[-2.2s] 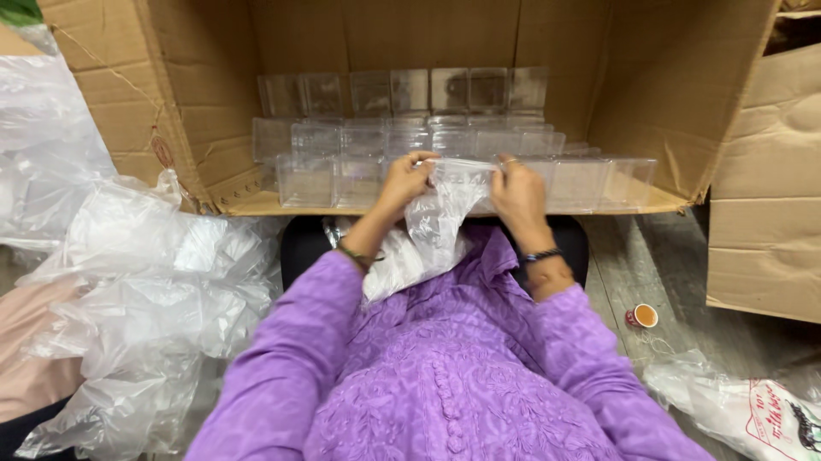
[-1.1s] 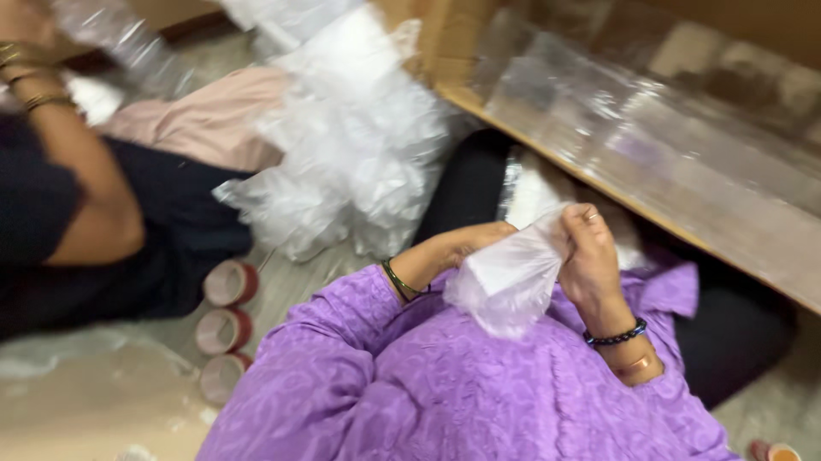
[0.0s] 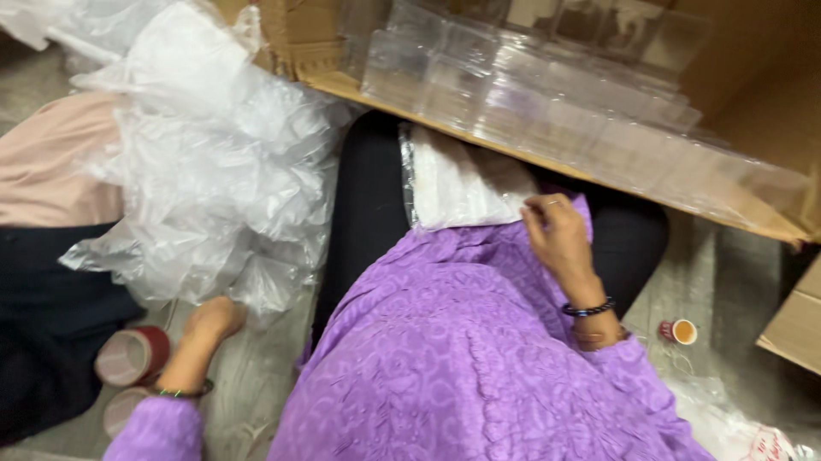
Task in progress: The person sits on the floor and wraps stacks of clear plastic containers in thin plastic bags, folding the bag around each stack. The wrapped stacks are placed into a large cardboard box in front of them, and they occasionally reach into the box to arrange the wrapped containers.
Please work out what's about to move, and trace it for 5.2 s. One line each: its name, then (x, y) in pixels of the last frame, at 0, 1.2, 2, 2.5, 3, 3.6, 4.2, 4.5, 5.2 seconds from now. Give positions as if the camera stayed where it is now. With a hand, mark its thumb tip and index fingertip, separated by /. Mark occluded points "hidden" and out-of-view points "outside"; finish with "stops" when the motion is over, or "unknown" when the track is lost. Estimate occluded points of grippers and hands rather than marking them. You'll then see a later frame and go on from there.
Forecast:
pack of white plastic bags: (464, 183) (408, 202) (394, 204) (397, 205) (397, 204) (410, 203) stops
bunch of thin plastic bags: hidden hidden hidden hidden (563, 126) (472, 129) (516, 161) (511, 125) (478, 107)
left hand: (268, 297)/(245, 315) (353, 210)/(317, 168) (411, 218)/(370, 163) (421, 224)/(378, 156) (432, 235)/(395, 167) (456, 165)/(466, 133) (460, 145)/(483, 131) (488, 103)/(494, 76) (446, 43)/(461, 31)
right hand: (519, 211)/(526, 201) (478, 205)/(479, 199) (429, 174)/(434, 169) (436, 174)/(438, 177) (642, 140)/(620, 134) (573, 162)/(566, 152) (536, 119)/(543, 120) (620, 149)/(566, 106) (506, 190)/(508, 169)

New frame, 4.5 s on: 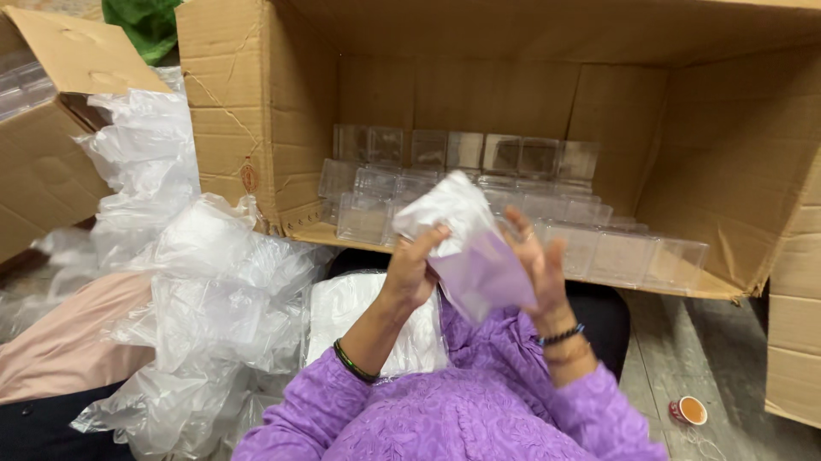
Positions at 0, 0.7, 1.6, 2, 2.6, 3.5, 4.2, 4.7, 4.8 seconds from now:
bunch of thin plastic bags: (464, 243) (437, 232) (443, 261) (462, 247) (478, 261) (468, 263) (471, 289) (471, 298) (469, 300)
left hand: (441, 230)/(443, 209) (403, 191)/(414, 181) (362, 169)/(370, 181) (466, 226)/(481, 246) (469, 264)/(496, 272) (443, 223)/(458, 224) (468, 242)/(472, 248) (463, 252)/(469, 257) (461, 253)/(466, 258)
right hand: (547, 252)/(500, 224) (475, 296)/(472, 278) (490, 314)/(488, 337) (486, 295)/(477, 318) (504, 307)/(491, 330) (484, 317)/(459, 314) (506, 259)/(491, 252) (496, 274)/(493, 257) (497, 273)/(500, 262)

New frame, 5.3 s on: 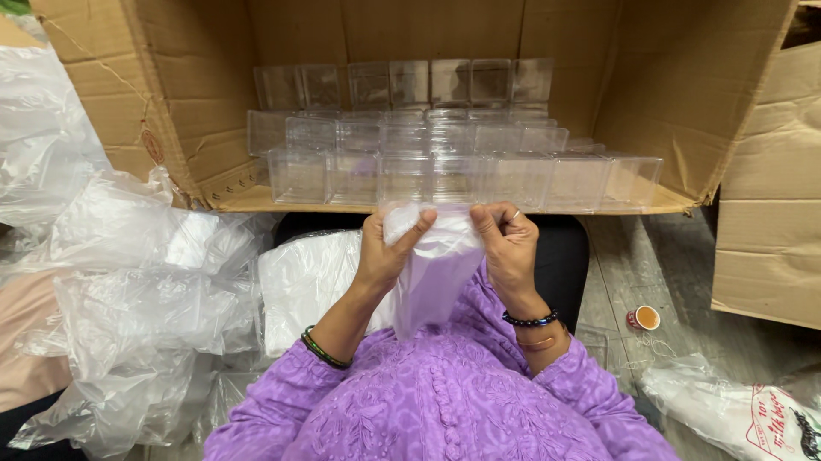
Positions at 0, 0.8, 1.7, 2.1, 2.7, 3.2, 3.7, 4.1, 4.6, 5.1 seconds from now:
bunch of thin plastic bags: (434, 256) (433, 275) (447, 251) (431, 282) (271, 376) outside (344, 272) (387, 273) (404, 270) (440, 275)
thin plastic bag: hidden (453, 256) (490, 199) (480, 227) (290, 308) (143, 383) (122, 326) (122, 326) (122, 326) hidden
clear plastic container: hidden hidden (507, 185) (495, 221) (304, 293) (149, 376) hidden hidden hidden hidden
thin plastic bag: hidden hidden hidden hidden hidden hidden hidden hidden (431, 249) (492, 261)
left hand: (429, 218)/(428, 218) (453, 230)/(447, 226) (491, 192)/(494, 182) (479, 222)/(481, 193) (301, 295)/(306, 297) (106, 378)/(97, 402) (327, 230)/(332, 212) (389, 225)/(372, 238) (419, 215)/(416, 236) (493, 204)/(496, 207)
right hand: (475, 212)/(475, 215) (484, 227)/(478, 228) (543, 168)/(545, 171) (541, 203)/(531, 203) (410, 241)/(409, 232) (423, 244)/(423, 234) (373, 239)/(372, 222) (435, 217)/(434, 213) (458, 219)/(456, 224) (567, 223)/(564, 212)

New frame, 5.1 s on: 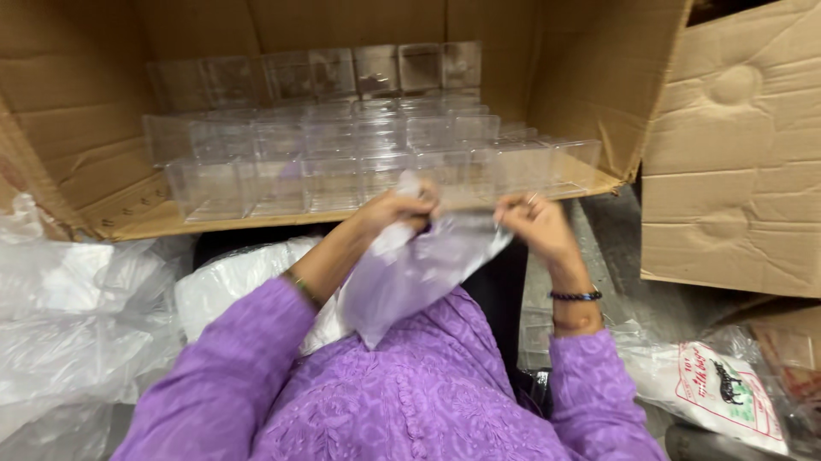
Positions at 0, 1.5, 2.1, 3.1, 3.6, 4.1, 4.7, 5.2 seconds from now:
bunch of thin plastic bags: (385, 275) outside outside (315, 279) (349, 284) (350, 272) (372, 285) (317, 343)
thin plastic bag: (436, 256) outside outside outside outside hidden hidden hidden
thin plastic bag: hidden hidden hidden hidden (361, 252) (397, 255) (403, 186) (378, 271)
clear plastic container: hidden hidden hidden hidden hidden hidden (409, 204) (364, 266)
left hand: (432, 198)/(435, 202) outside outside (309, 229)/(309, 218) (349, 216)/(348, 234) (382, 184)/(383, 181) (366, 196)/(371, 199) (338, 287)/(347, 284)
right hand: (506, 210)/(503, 199) (520, 178)/(567, 135) (453, 185)/(480, 158) (351, 227)/(348, 221) (383, 216)/(377, 224) (459, 192)/(459, 182) (437, 200)/(437, 184) (348, 239)/(344, 239)

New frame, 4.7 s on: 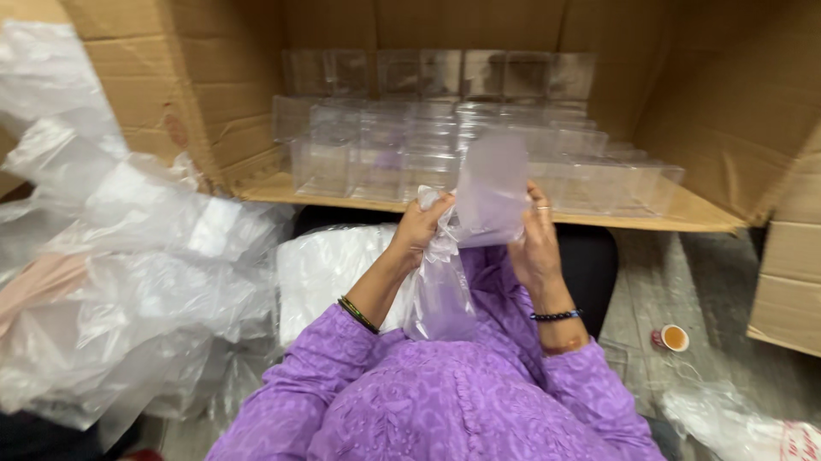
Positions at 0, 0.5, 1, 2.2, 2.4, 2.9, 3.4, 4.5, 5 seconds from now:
bunch of thin plastic bags: (439, 284) (380, 329) outside (296, 134) (301, 133) (295, 141) (273, 117) (257, 243) (276, 241)
row of clear plastic containers: (439, 74) (439, 74) (439, 74) (441, 87) (443, 89) (440, 88) (456, 47) (441, 185) (480, 183)
thin plastic bag: (488, 192) (449, 271) (258, 373) hidden hidden hidden hidden hidden hidden
clear plastic container: (490, 211) (436, 264) (261, 365) hidden hidden hidden hidden hidden hidden
left hand: (448, 196)/(452, 200) (410, 280)/(416, 278) (245, 376)/(264, 389) (329, 78)/(302, 62) (337, 86)/(314, 72) (335, 89)/(308, 72) (310, 49)/(275, 39) (301, 183)/(258, 167) (310, 179)/(281, 184)
right hand: (522, 211)/(523, 196) (426, 236)/(421, 234) (431, 237)/(435, 238) (561, 83)/(594, 55) (567, 56)/(572, 58) (541, 105)/(556, 91) (600, 64)/(630, 32) (613, 208)/(686, 157) (627, 194)/(695, 164)

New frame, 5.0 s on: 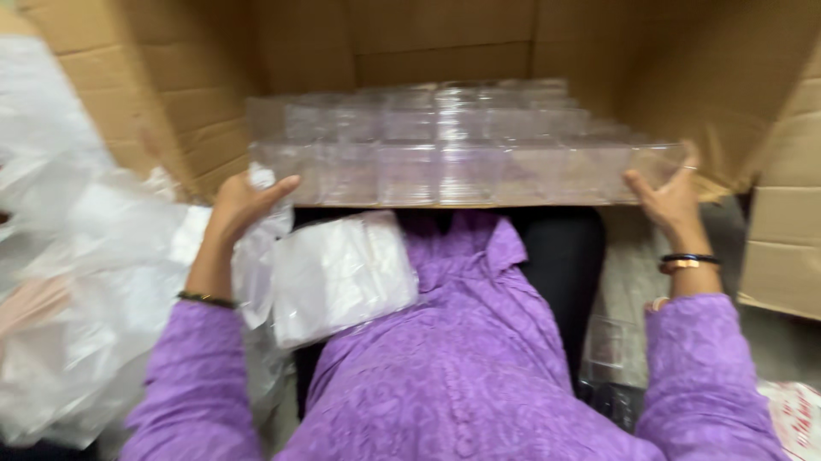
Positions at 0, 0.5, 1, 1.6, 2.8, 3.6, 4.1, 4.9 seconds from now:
bunch of thin plastic bags: (260, 250) (359, 270) (367, 275) (362, 285) (313, 322) outside (280, 352) (357, 290)
thin plastic bag: hidden hidden (379, 260) (372, 275) (328, 277) (269, 370) (211, 392) (211, 392)
clear plastic container: hidden hidden hidden hidden (333, 252) (281, 358) hidden hidden
left hand: (290, 182)/(261, 190) (340, 202)/(354, 185) (374, 219)/(365, 237) (353, 224)/(364, 241) (296, 245)/(311, 241) (256, 368)/(270, 365) (273, 287)/(286, 277) (347, 245)/(342, 241)
right hand: (623, 172)/(693, 136) (390, 237)/(389, 207) (406, 223)/(404, 221) (396, 207)/(397, 219) (359, 225)/(361, 229) (378, 261)/(378, 252) (340, 297)/(327, 270) (386, 247)/(382, 240)

